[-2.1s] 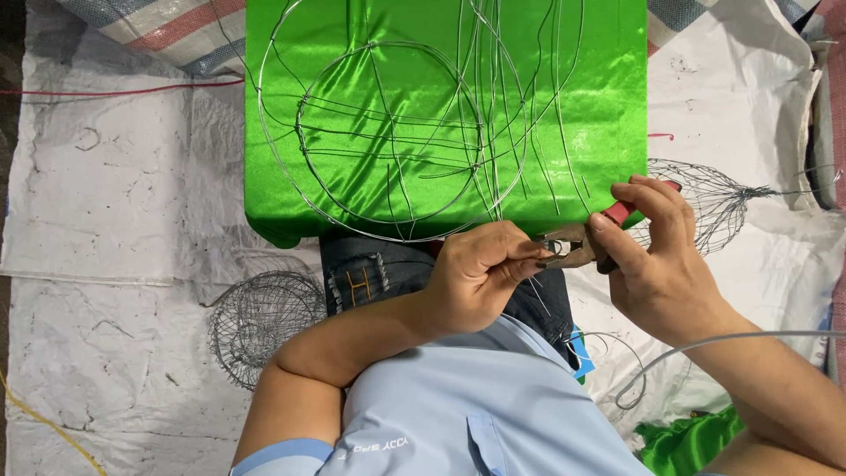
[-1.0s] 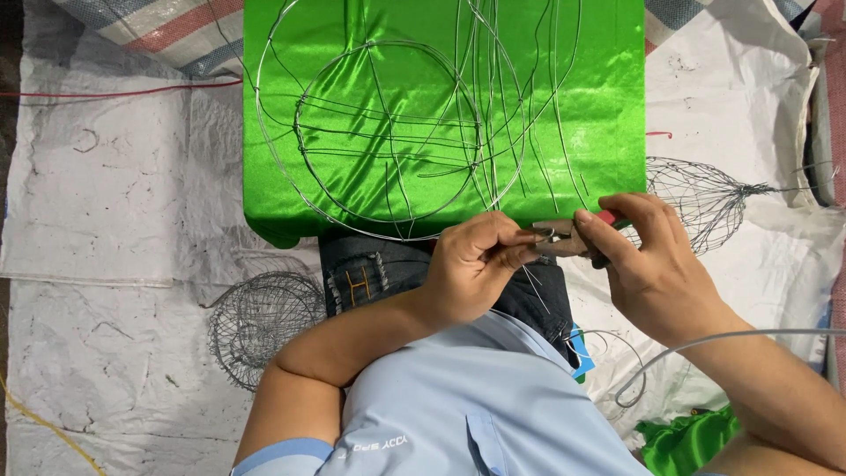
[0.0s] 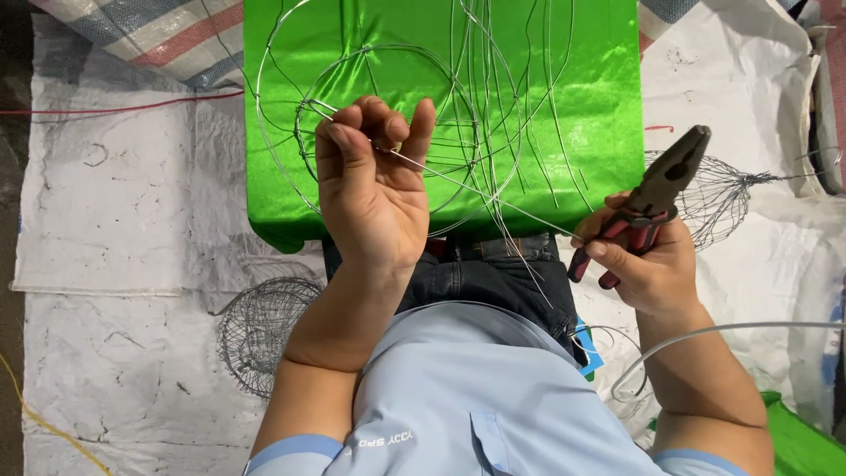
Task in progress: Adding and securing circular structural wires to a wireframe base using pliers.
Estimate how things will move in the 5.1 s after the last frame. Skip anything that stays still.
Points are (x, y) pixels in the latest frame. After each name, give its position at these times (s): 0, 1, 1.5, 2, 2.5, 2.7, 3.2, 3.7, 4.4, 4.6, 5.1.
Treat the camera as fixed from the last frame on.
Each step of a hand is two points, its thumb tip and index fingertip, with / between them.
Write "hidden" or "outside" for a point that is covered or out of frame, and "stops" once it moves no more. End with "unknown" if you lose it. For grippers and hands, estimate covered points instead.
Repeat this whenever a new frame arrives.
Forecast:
red-handled pliers: (640, 212) (640, 122) (522, 35) (476, 24) (477, 38) (485, 46) (483, 59) (494, 64) (501, 64) (501, 65) (512, 60)
round wireframe base: (386, 126) (403, 128) (410, 135) (414, 143) (413, 143) (411, 140) (415, 140) (417, 140) (412, 134) (418, 133) (420, 130)
short hooked wire piece: (449, 178) (583, 118) (436, 81) (403, 77) (400, 87) (403, 91) (405, 88) (413, 98) (412, 97) (413, 96) (418, 91)
left hand: (344, 133)/(359, 122) (277, 82)/(276, 67) (293, 53)/(315, 60) (317, 67)/(323, 58) (320, 69)/(327, 72) (318, 71)/(325, 71) (330, 67)/(332, 66) (330, 79)/(331, 70) (315, 68)/(321, 61) (318, 64)/(321, 63) (332, 76)/(326, 68)
right hand: (594, 250)/(612, 205) (622, 136)/(632, 121) (519, 75)/(523, 52) (476, 82)/(481, 60) (482, 92)/(490, 76) (490, 97)/(501, 83) (489, 112)/(497, 96) (493, 119)/(504, 104) (499, 120)/(507, 100) (503, 117)/(510, 98) (505, 104)/(514, 87)

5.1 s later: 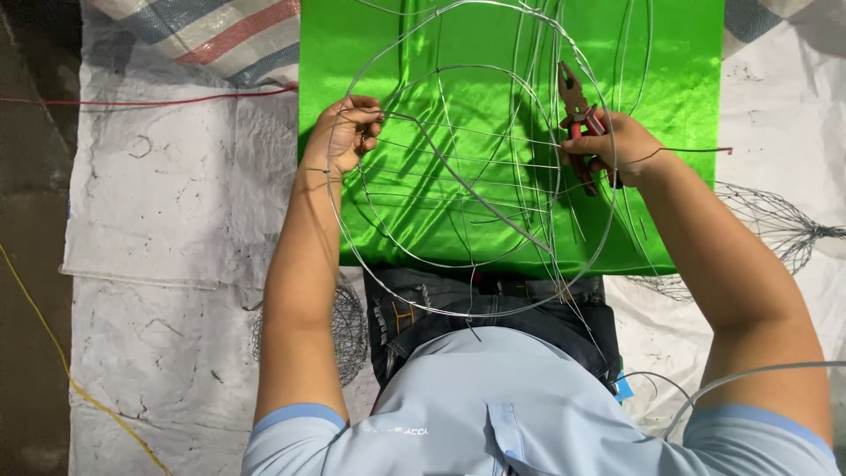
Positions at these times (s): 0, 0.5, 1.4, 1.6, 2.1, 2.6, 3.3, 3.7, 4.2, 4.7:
red-handled pliers: (582, 123) (578, 130) (566, 134) (585, 114) (596, 122) (609, 131) stops
round wireframe base: (465, 163) (465, 166) (462, 172) (461, 172) (461, 171) (470, 176) (473, 179) (484, 190) (488, 193) (482, 173)
short hooked wire piece: (469, 131) (467, 145) (461, 163) (459, 167) (459, 164) (463, 162) (459, 173) (462, 159) (466, 140) (470, 120)
left hand: (381, 111)/(375, 102) (380, 113)/(375, 104) (381, 121)/(373, 110) (378, 119)/(371, 111) (378, 119)/(370, 111) (397, 109)/(389, 98) (406, 108)/(395, 100) (421, 109)/(410, 102) (430, 109)/(419, 99) (412, 102)/(403, 94)
right hand: (561, 150)/(572, 131) (559, 161)/(570, 139) (547, 180)/(559, 140) (564, 139)/(583, 115) (581, 132)/(595, 112) (529, 182)/(513, 173) (510, 177)/(480, 162) (490, 182)/(452, 164) (473, 162)/(436, 140) (543, 143)/(515, 124)

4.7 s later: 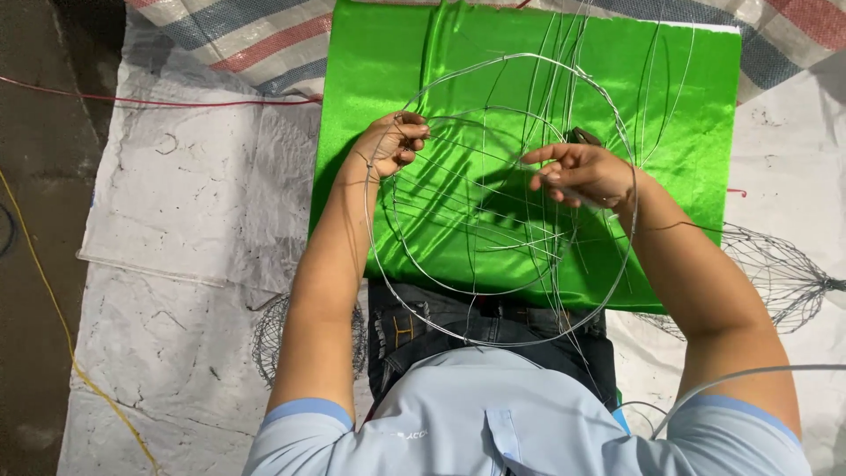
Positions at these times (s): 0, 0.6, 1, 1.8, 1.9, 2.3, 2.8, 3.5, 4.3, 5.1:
red-handled pliers: (588, 143) (588, 143) (588, 143) (588, 143) (588, 143) (588, 143) (588, 143) (588, 143) (610, 197) (707, 257)
round wireframe base: (490, 201) (491, 200) (494, 203) (495, 201) (495, 199) (492, 197) (449, 202) (402, 206) (342, 251) (396, 210)
short hooked wire piece: (482, 151) (499, 169) (503, 172) (503, 173) (503, 173) (507, 166) (481, 181) hidden hidden hidden
left hand: (428, 128)/(420, 120) (427, 134)/(421, 122) (430, 134)/(421, 124) (416, 130)/(416, 124) (410, 123)/(417, 120) (330, 124)/(336, 117) (531, 437)/(541, 422) (462, 256)/(497, 239) (380, 219)/(401, 194) (447, 198)/(471, 175)
right hand: (551, 179)/(525, 158) (579, 200)/(585, 205) (580, 205)/(586, 210) (588, 207)/(587, 208) (590, 206)/(588, 208) (593, 199)/(592, 201) (558, 230)/(551, 226) (503, 256)/(499, 255) (604, 215)/(632, 173) (675, 251)/(637, 241)

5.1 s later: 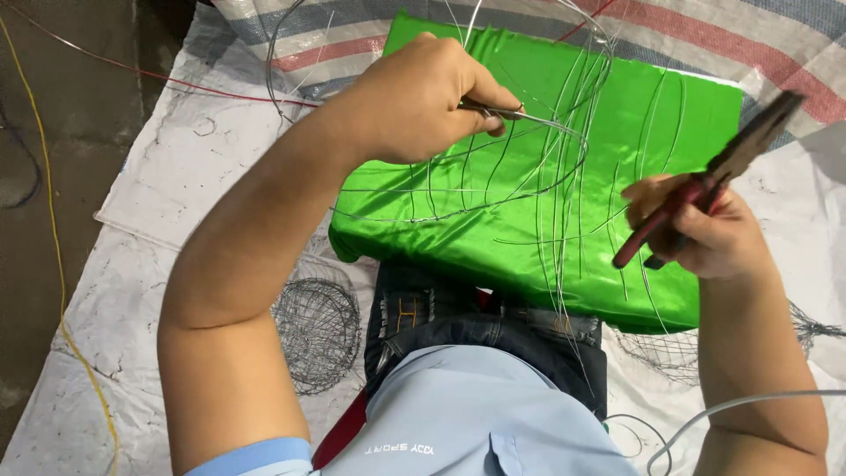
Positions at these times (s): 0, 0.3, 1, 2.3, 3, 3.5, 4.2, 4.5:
red-handled pliers: (707, 182) (583, 223) (569, 219) (564, 204) (577, 209) (573, 190) (564, 185) (567, 185)
round wireframe base: (449, 132) (447, 129) (444, 132) (427, 136) (429, 145) stops
left hand: (495, 123)/(517, 110) (493, 149)/(517, 136) (486, 168)/(512, 167) (483, 168)/(495, 170) (479, 176)/(494, 174) (487, 196)/(488, 186) (481, 193)/(484, 184) (479, 192)/(490, 183)
right hand: (678, 216)/(645, 211) (585, 257)/(537, 234) (585, 243)/(555, 259) (573, 228)/(562, 206) (595, 230)/(579, 190) (592, 220)/(572, 163) (587, 199)/(584, 162) (599, 197)/(593, 166)

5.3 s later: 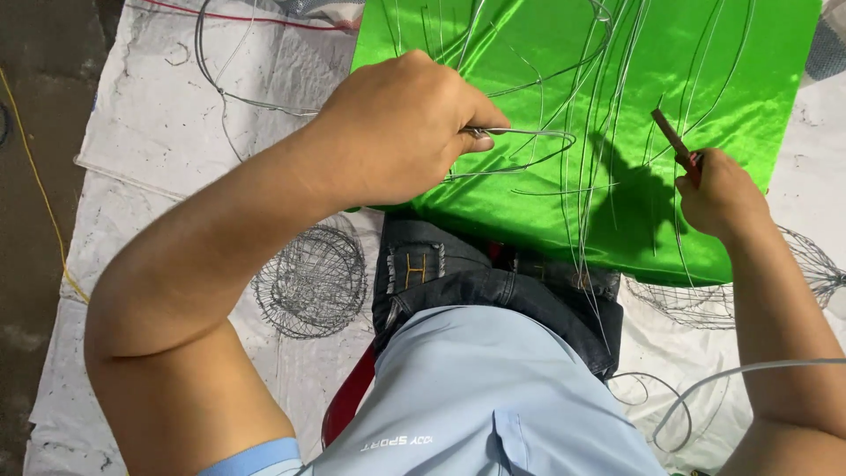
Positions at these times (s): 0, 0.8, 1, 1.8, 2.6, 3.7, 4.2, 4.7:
red-handled pliers: (689, 161) (665, 161) stops
round wireframe base: (416, 99) (404, 116) (387, 120) (363, 109) (366, 99) hidden hidden (377, 101)
short hooked wire piece: hidden hidden hidden hidden (471, 91) (488, 113) (505, 98) (478, 88)
left hand: (483, 140)/(500, 125) (436, 160)/(469, 147) (420, 161)/(457, 144) (394, 75)/(391, 31) (401, 53)/(366, 28) unknown
right hand: (682, 181)/(694, 178) (521, 154)/(517, 154) (457, 149)/(467, 158) (603, 208)/(622, 235) (488, 200)/(487, 190) (470, 167)/(471, 160) (467, 148)/(476, 149) (470, 142)/(472, 142)

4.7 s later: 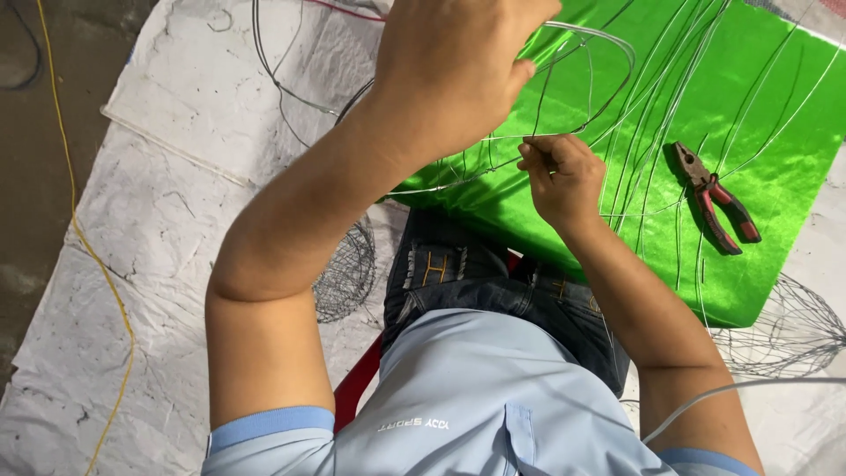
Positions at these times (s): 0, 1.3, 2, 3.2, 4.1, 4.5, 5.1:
round wireframe base: (463, 86) (466, 98) (452, 101) (454, 81) (449, 70) (446, 68) (452, 61)
short hooked wire piece: (543, 93) (530, 111) (523, 120) (516, 116) (511, 30) (500, 31) (495, 20)
left hand: (519, 63)/(515, 44) (554, 58)/(509, 73) (561, 73)/(511, 89) (531, 104)/(552, 50) unknown
right hand: (524, 145)/(526, 145) (516, 173)/(517, 171) (510, 161)/(505, 161) (503, 156)/(496, 154) (578, 117)/(569, 116) (570, 116)/(571, 117) (570, 123)/(568, 126)

